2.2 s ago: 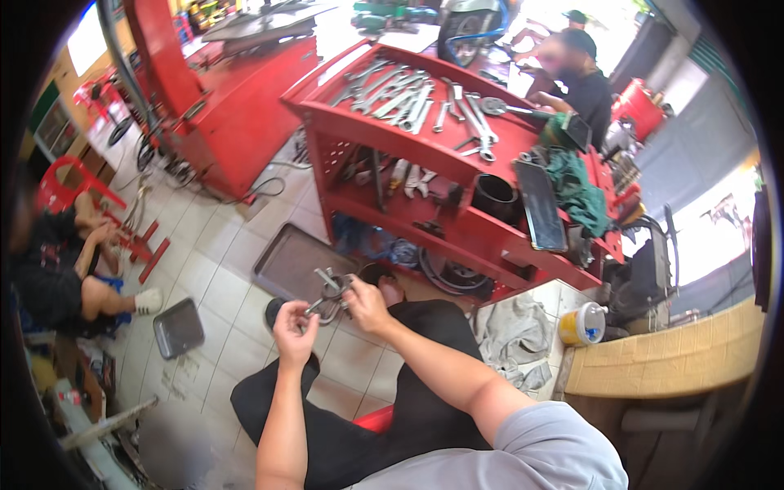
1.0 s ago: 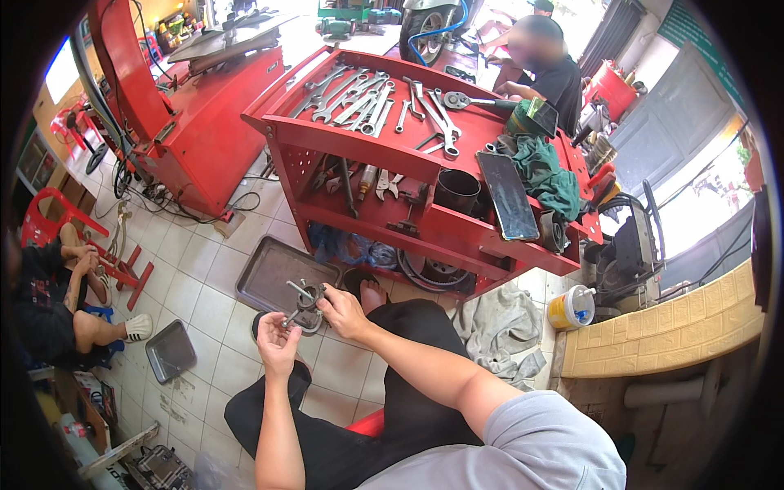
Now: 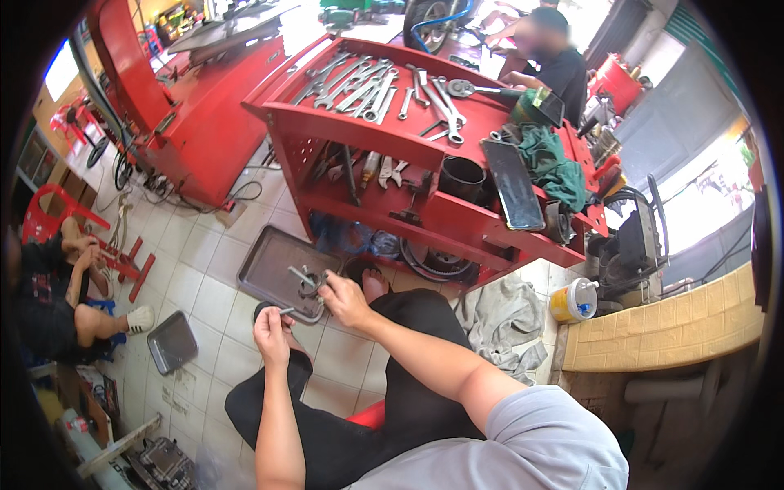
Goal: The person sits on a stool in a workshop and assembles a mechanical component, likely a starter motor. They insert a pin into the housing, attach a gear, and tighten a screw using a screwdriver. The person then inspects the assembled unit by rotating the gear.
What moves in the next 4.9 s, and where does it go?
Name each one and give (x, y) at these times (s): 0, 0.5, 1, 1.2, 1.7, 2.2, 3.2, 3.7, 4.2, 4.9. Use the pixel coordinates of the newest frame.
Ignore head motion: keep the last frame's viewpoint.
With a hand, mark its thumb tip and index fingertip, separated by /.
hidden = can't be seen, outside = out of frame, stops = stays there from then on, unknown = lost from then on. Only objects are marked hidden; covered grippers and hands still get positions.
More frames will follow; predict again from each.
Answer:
cylindrical metal puller housing with rod: (311, 287) (329, 295) (342, 288) (349, 291) (348, 286) (336, 294) (395, 463) outside outside outside
silver bolt with nut: (287, 311) (250, 335) (285, 306) (290, 306) (297, 301) (283, 290) hidden hidden hidden hidden
silver bolt with nut: hidden hidden hidden (328, 268) (335, 272) (311, 274) outside outside outside outside
left hand: (275, 308)/(281, 311) (278, 306)/(290, 301) (288, 311)/(289, 311) (308, 316)/(303, 314) (311, 315)/(308, 315) (300, 274)/(299, 277) outside outside outside outside
right hand: (317, 288)/(327, 289) (338, 261)/(315, 291) (352, 253)/(327, 281) (362, 255)/(333, 285) (364, 251)/(340, 281) (348, 258)/(321, 290) (422, 427)/(350, 470) outside outside outside

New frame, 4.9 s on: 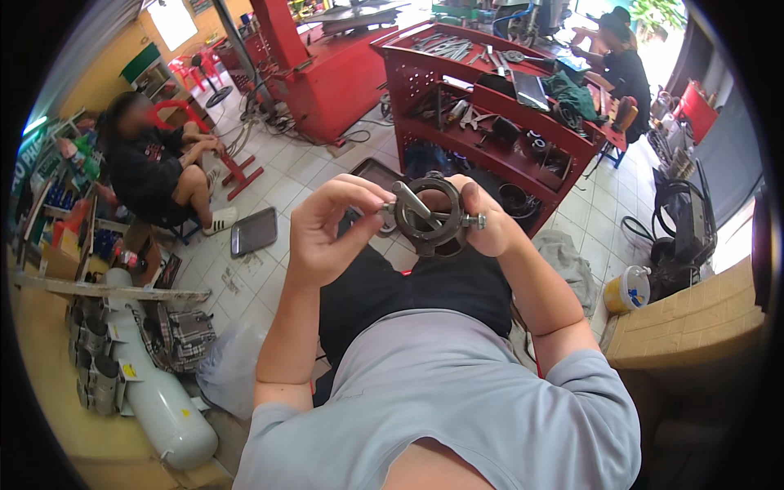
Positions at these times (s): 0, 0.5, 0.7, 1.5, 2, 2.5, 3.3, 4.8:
cylindrical metal puller housing with rod: (432, 216) (424, 221) (426, 215) (427, 218) (428, 216) (428, 215) (429, 215) (410, 192)
silver bolt with nut: (388, 207) (379, 210) (380, 209) (377, 213) (379, 212) (378, 210) (375, 207) (374, 179)
left hand: (376, 216)/(378, 198) (377, 229)/(370, 206) (372, 219)/(369, 199) (372, 224)/(368, 199) (376, 209)/(377, 194) (378, 225)/(373, 205) (366, 197)/(372, 193) (365, 175)/(375, 166)
right hand: (472, 192)/(400, 214) (466, 197)/(400, 219) (467, 190)/(402, 214) (469, 190)/(399, 213) (471, 190)/(402, 216) (465, 189)/(398, 214) (463, 182)/(399, 212) (420, 158)/(393, 188)

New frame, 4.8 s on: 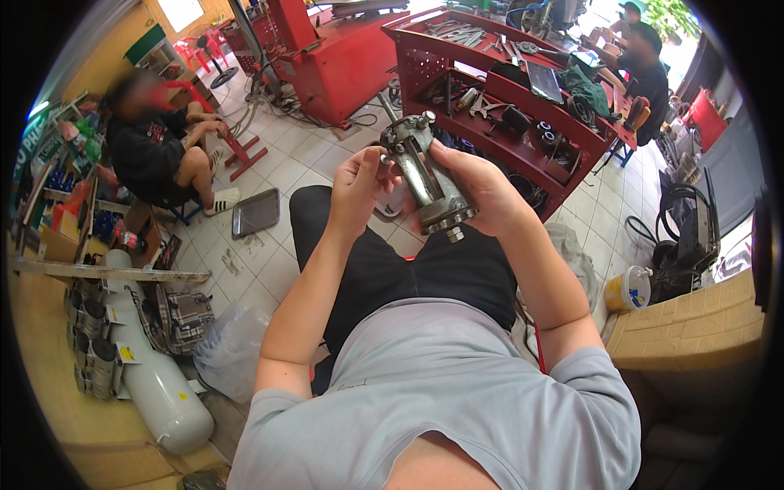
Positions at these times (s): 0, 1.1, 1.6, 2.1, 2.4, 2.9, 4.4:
left hand: (377, 155)/(387, 147) (383, 162)/(401, 153) (378, 153)/(402, 150) (371, 154)/(397, 154) (378, 155)/(403, 148) stops

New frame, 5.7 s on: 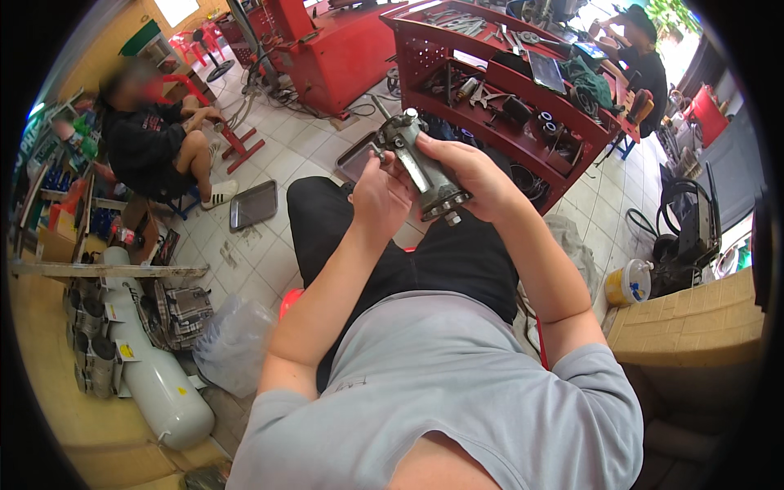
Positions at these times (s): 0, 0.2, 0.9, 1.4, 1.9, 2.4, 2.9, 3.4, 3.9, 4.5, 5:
cylindrical metal puller housing with rod: (420, 167) (409, 172) (403, 172) (446, 144) (437, 146) (429, 154) (447, 147) (440, 148) (437, 153) (435, 164) (434, 165)
silver bolt with nut: (377, 152) (381, 152) (392, 150) (400, 150) (405, 163) (400, 165) (401, 168) (387, 179) (387, 176) (384, 186) (393, 179)
left hand: (378, 148)/(404, 139) (385, 156)/(409, 145) (387, 161)/(409, 150) (384, 149)/(398, 157) (399, 171)/(395, 163) (390, 176)/(387, 164) (388, 179)/(383, 161) (387, 185)/(378, 165) (383, 186)/(371, 168) (365, 156)/(367, 172) (384, 147)/(356, 176)
right hand: (425, 132)/(403, 156) (401, 167)/(402, 164) (398, 180)/(406, 164) (427, 136)/(428, 140) (415, 146)/(422, 148) (403, 172)/(409, 145) (411, 156)/(420, 140) (403, 175)/(413, 144) (401, 186)/(409, 148) (406, 164)/(411, 165) (403, 168)/(411, 164)

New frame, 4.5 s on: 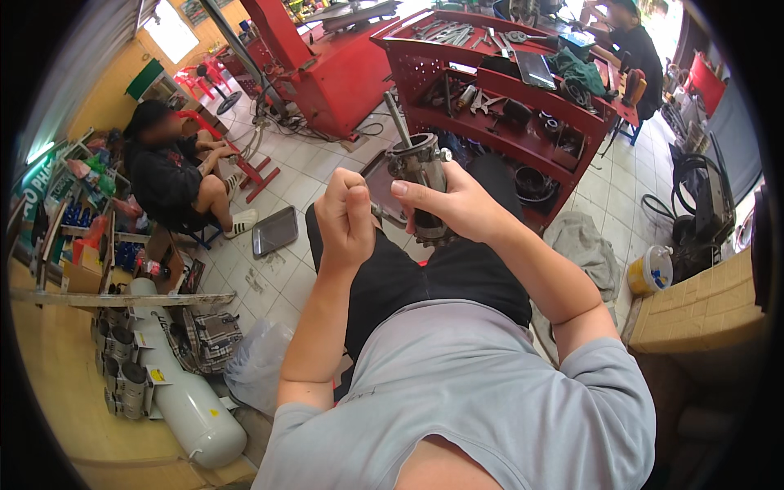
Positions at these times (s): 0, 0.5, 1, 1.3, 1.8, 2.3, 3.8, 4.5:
silver bolt with nut: (377, 211) (386, 203) (384, 215) (385, 202) (377, 212) (380, 199) (391, 194) (392, 196)
left hand: (354, 186)/(362, 199) (373, 175)/(354, 203) (369, 174)/(351, 205) (366, 175)/(353, 204) (357, 172)/(351, 202) (356, 172)/(351, 202) (397, 200)/(394, 186) (401, 200)/(388, 183)
right hand: (392, 189)/(402, 187) (391, 192)/(402, 187) (388, 219)/(396, 189) (387, 207)/(399, 183) (386, 222)/(392, 184) (392, 203)/(398, 184) (410, 193)/(407, 172) (411, 193)/(408, 173)

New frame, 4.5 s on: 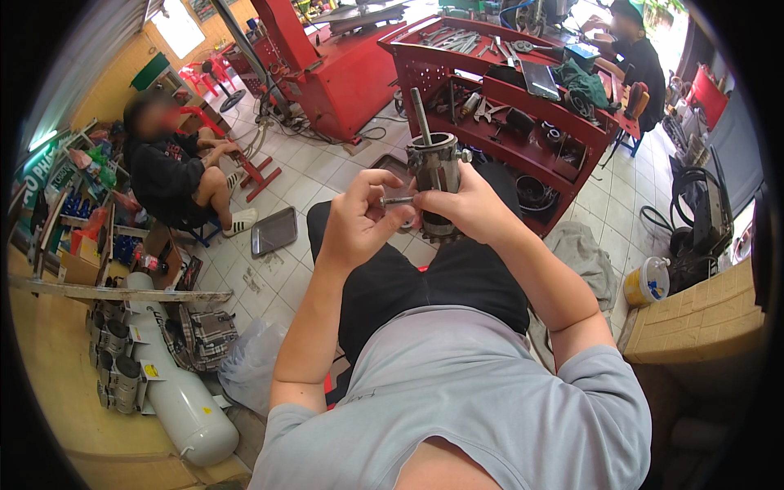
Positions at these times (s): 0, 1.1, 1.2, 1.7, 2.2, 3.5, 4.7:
cylindrical metal puller housing with rod: (437, 180) (432, 178) (431, 178) (422, 181) (405, 184) (436, 152) (423, 156)
silver bolt with nut: (397, 200) (390, 196) (389, 197) (400, 208) (394, 203) (399, 214) (390, 170)
left hand: (406, 204)/(394, 187) (401, 192)/(392, 175) (400, 191)/(393, 178) (397, 188)/(397, 182) (383, 189)/(403, 180) (398, 225)/(397, 223) (396, 156)/(403, 166)
right hand: (417, 198)/(413, 178) (413, 190)/(415, 175) (414, 192)/(414, 174) (408, 203)/(409, 180) (402, 202)/(410, 179) (423, 159)/(429, 158) (415, 161)/(419, 157)

